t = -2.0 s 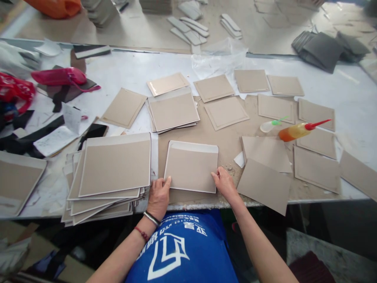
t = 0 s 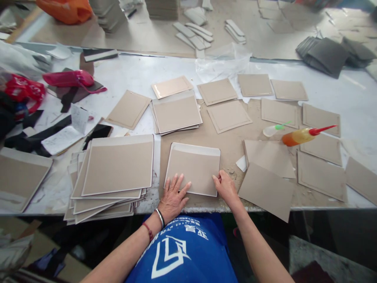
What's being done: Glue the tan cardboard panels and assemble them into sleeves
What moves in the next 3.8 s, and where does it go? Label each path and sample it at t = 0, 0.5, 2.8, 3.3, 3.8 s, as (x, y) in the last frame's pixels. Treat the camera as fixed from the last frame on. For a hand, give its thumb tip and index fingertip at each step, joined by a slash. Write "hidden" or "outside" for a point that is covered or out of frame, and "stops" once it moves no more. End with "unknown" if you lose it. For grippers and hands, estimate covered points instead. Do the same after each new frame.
tan panel with white border and white back: (193, 170) (194, 170) hidden hidden (206, 175)

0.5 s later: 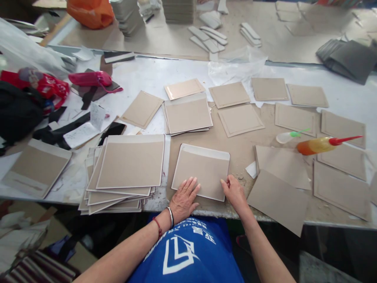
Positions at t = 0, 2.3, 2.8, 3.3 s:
tan panel with white border and white back: (201, 172) hidden hidden (216, 179)

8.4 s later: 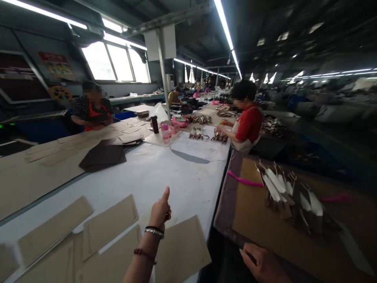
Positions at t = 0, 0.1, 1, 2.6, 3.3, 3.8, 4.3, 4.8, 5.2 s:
right hand: (241, 249)/(247, 262) (235, 230)/(237, 240) (197, 178)/(199, 171) (199, 177)/(200, 171) (198, 176)/(200, 170) (199, 178)/(200, 170) (199, 179)/(200, 170) (197, 177)/(201, 169) (198, 175)/(201, 169)

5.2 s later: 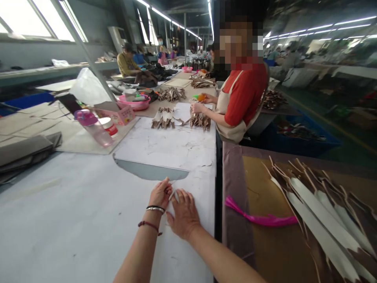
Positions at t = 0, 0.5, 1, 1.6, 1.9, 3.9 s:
left hand: (170, 178)/(168, 182) (171, 179)/(170, 179) (182, 171)/(182, 170) (154, 188)/(150, 200) unknown

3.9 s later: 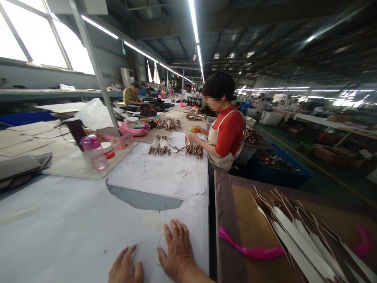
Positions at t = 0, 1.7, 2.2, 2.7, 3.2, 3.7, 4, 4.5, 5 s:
right hand: (159, 252)/(164, 227) (163, 246)/(165, 227) (163, 246)/(165, 226) (164, 246)/(165, 226) (164, 247)/(165, 226) (164, 247)/(165, 226) (164, 247)/(165, 226) (165, 245)/(165, 226) (164, 243)/(167, 225)

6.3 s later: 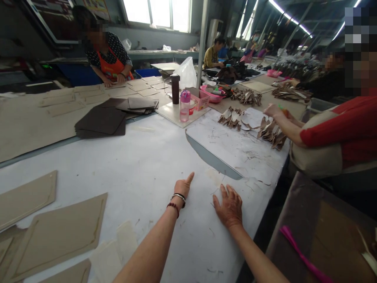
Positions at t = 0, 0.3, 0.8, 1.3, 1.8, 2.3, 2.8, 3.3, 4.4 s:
left hand: (192, 174)/(190, 188) (200, 185)/(195, 197) outside unknown

